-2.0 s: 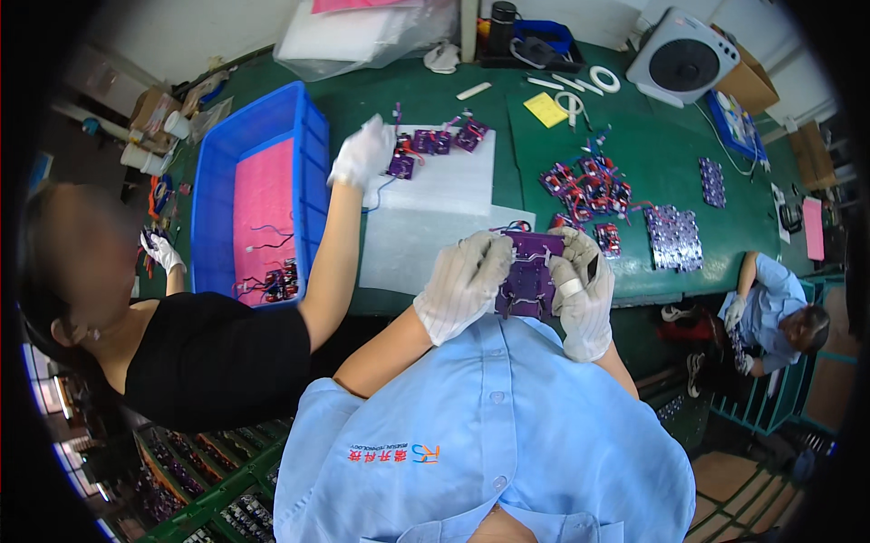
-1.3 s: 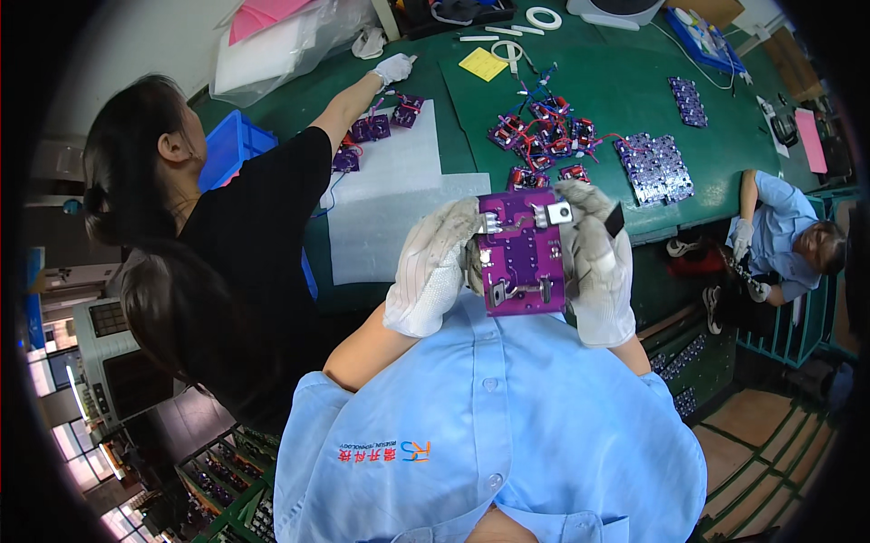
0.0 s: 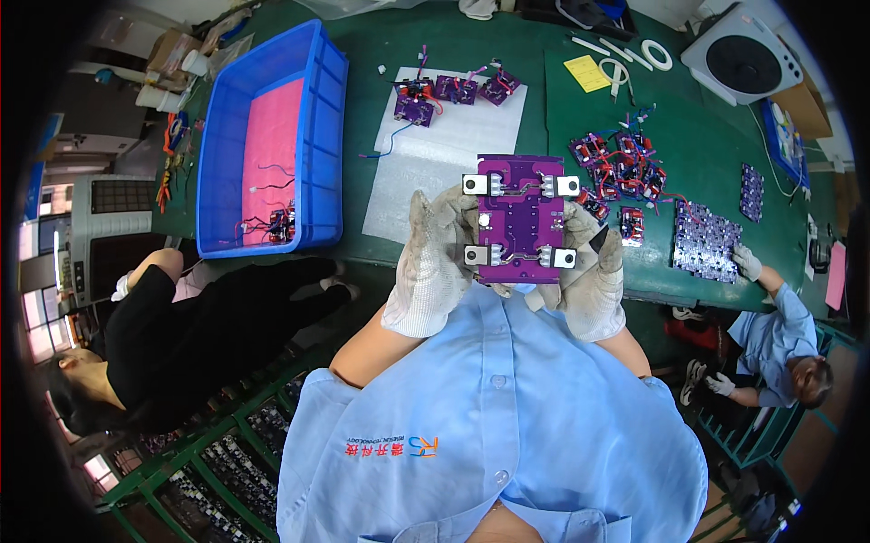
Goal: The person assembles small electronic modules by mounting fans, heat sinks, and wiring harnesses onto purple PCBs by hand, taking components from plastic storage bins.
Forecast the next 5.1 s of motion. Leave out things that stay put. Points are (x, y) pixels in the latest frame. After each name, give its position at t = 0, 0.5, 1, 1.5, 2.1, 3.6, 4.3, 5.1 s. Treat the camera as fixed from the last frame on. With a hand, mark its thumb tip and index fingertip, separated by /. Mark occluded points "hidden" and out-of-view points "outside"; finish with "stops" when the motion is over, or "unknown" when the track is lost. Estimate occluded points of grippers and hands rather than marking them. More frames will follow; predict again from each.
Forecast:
purple circuit board with wires: (521, 220) (486, 208) (380, 197) (287, 196) (301, 126) (316, 154) stops
purple circuit board with wires: (415, 110) (415, 110) (415, 110) (415, 110) (415, 110) (411, 110) (358, 175) (426, 171)
flat blade tool with white handle: (591, 247) (559, 227) (462, 212) (297, 176) (353, 173) hidden (431, 182) hidden
left hand: (408, 187)/(488, 187) (360, 196)/(467, 183) (275, 214)/(338, 172) (282, 214)/(283, 186) (299, 127)/(293, 132) (279, 207)/(287, 201) (340, 148)/(402, 153) (435, 138)/(454, 143)
right hand: (623, 227)/(544, 201) (555, 227)/(515, 192) (424, 225)/(423, 179) (284, 197)/(286, 186) (340, 152)/(353, 161) (428, 122)/(440, 110) (396, 191)/(397, 170) (436, 196)/(446, 180)

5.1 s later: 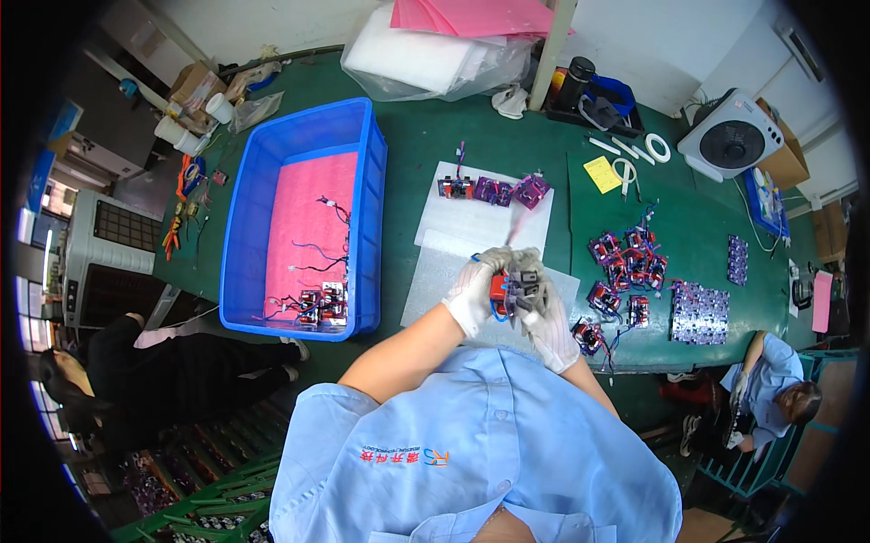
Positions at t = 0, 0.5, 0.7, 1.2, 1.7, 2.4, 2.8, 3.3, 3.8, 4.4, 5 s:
purple circuit board with wires: (514, 292) (512, 296) (494, 288) (499, 280) (505, 283) (478, 282) (464, 292) (486, 315) (525, 323) (513, 295) (517, 300)
left hand: (511, 257)/(524, 261) (459, 230)/(488, 254) (501, 266)/(489, 272) (499, 282)/(489, 275) (505, 290)/(497, 295) (496, 359)/(485, 239) (500, 367)/(485, 256) (467, 276)/(500, 276) (475, 278)/(505, 286) (460, 248)/(478, 276) (473, 265)/(481, 284)
right hand: (514, 310)/(512, 292) (549, 297)/(516, 289) (533, 294)/(504, 295) (532, 286)/(510, 287) (546, 283)/(525, 280) (568, 286)/(492, 279) (544, 307)/(495, 280) (504, 342)/(534, 273) (547, 291)/(532, 298) (542, 293)/(518, 286) (526, 303)/(522, 283)

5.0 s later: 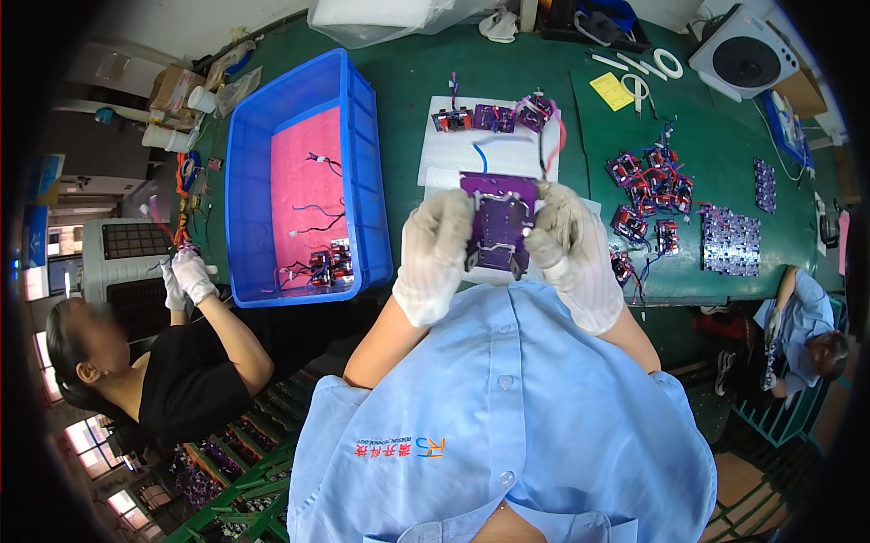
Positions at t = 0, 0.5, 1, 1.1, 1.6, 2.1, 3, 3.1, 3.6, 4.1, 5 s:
purple circuit board with wires: (498, 224) (502, 230) (500, 215) (506, 210) (504, 212) (505, 212) (508, 221) (502, 222) (513, 236) (488, 255) (419, 269)
flat blade tool with white handle: hidden hidden hidden hidden (573, 235) (580, 230) (578, 245) (575, 244) (589, 255) (556, 254) (468, 264)
left hand: (460, 191)/(478, 214) (458, 227)/(463, 185) (464, 220)/(448, 191) (503, 251)/(483, 190) (484, 233)/(477, 195) (454, 226)/(471, 188) (477, 262)/(471, 226) (474, 252)/(476, 225) (443, 233)/(446, 201) (425, 269)/(506, 206) (433, 240)/(432, 217)
right hand: (528, 230)/(524, 206) (524, 223)/(534, 205) (510, 254)/(518, 200) (511, 258)/(520, 194) (529, 242)/(524, 212) (563, 211)/(537, 201) (596, 227)/(526, 204) (585, 225)/(525, 201) (546, 265)/(540, 215) (525, 265)/(511, 227) (485, 271)/(472, 235)

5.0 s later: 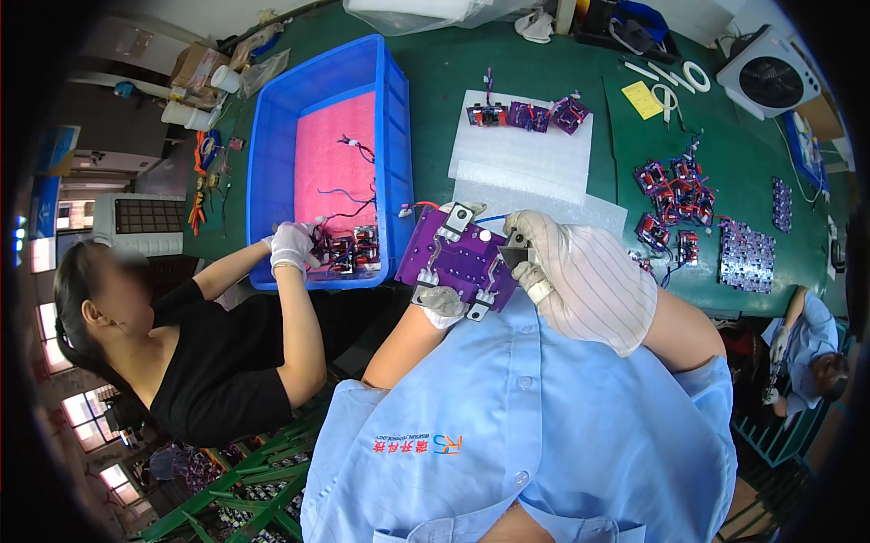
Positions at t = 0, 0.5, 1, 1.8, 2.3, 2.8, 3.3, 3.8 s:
purple circuit board with wires: (458, 259) (454, 247) (457, 246) (353, 211) (309, 174) (384, 126) (391, 131) (379, 137)
flat blade tool with white handle: (518, 257) (532, 213) (518, 225) (528, 204) (477, 243) (504, 258) (497, 238) (587, 129)
left hand: (475, 231)/(474, 207) (444, 221)/(466, 198) (430, 236)/(466, 191) (288, 270)/(343, 169) (310, 168)/(297, 173) (393, 119)/(384, 116) (396, 131)/(393, 124) (348, 76)/(351, 77)
right hand: (534, 265)/(525, 228) (548, 215)/(544, 165) (529, 237)/(523, 208) (510, 178)/(499, 182) (469, 225)/(461, 234) (509, 241)/(499, 249) (494, 215)/(490, 228) (577, 130)/(581, 130)

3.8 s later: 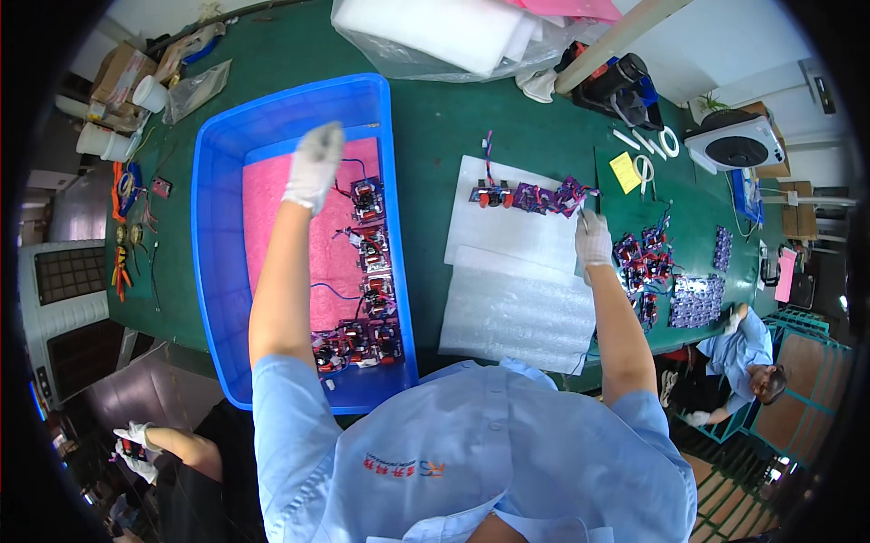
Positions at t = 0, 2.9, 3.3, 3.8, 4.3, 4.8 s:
purple circuit board with wires: (570, 195) (473, 346) (495, 355) (494, 366) (532, 343) (577, 354)
flat blade tool with white handle: (590, 217) hidden (614, 400) (619, 397) (643, 383) (678, 394)
left hand: (340, 134)/(337, 131) (475, 438)/(464, 364) (449, 420)/(481, 346) (457, 418)/(489, 357) (533, 369)/(555, 356) (626, 424)/(591, 346)
right hand: (581, 219)/(582, 216) (537, 375)/(502, 343) (621, 378)/(587, 359) (625, 389)/(585, 360) (636, 386)/(607, 372) (685, 384)/(669, 375)

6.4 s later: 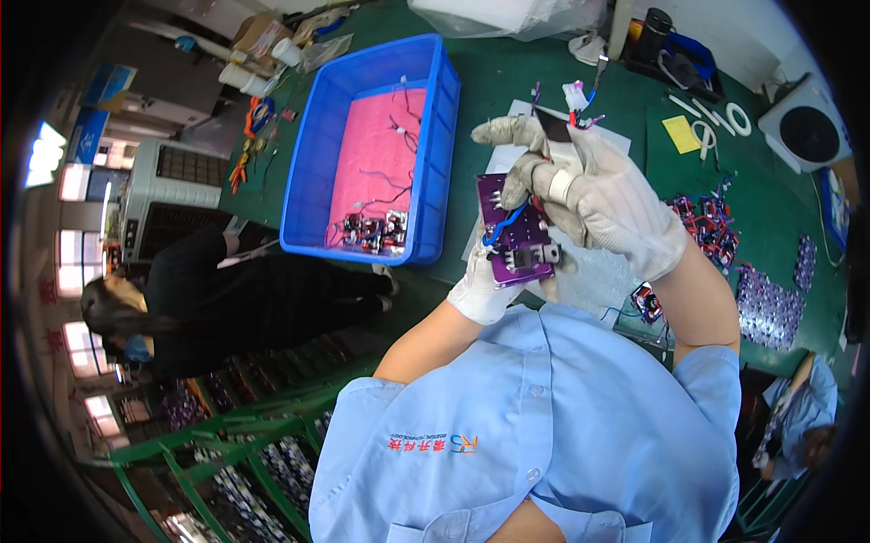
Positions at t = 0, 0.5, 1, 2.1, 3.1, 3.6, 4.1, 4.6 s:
purple circuit board with wires: (515, 231) (454, 231) (490, 197) (532, 230) (541, 238) (540, 200) (527, 225) (534, 207)
flat blade tool with white handle: (565, 166) hidden hidden hidden hidden (543, 209) (568, 193) (569, 201)
left hand: (491, 207)/(530, 202) (441, 214)/(478, 211) (488, 186)/(476, 168) (498, 160)/(520, 198) (533, 194)/(556, 213) (510, 163)/(523, 164) (501, 222)/(492, 224) (519, 250)/(508, 253)
right hand: (529, 174)/(490, 150) (502, 240)/(441, 219) (471, 174)/(449, 150) (557, 144)/(543, 132) (489, 136)/(476, 128) (528, 202)/(535, 148) (546, 190)/(541, 189) (551, 195)/(544, 201)

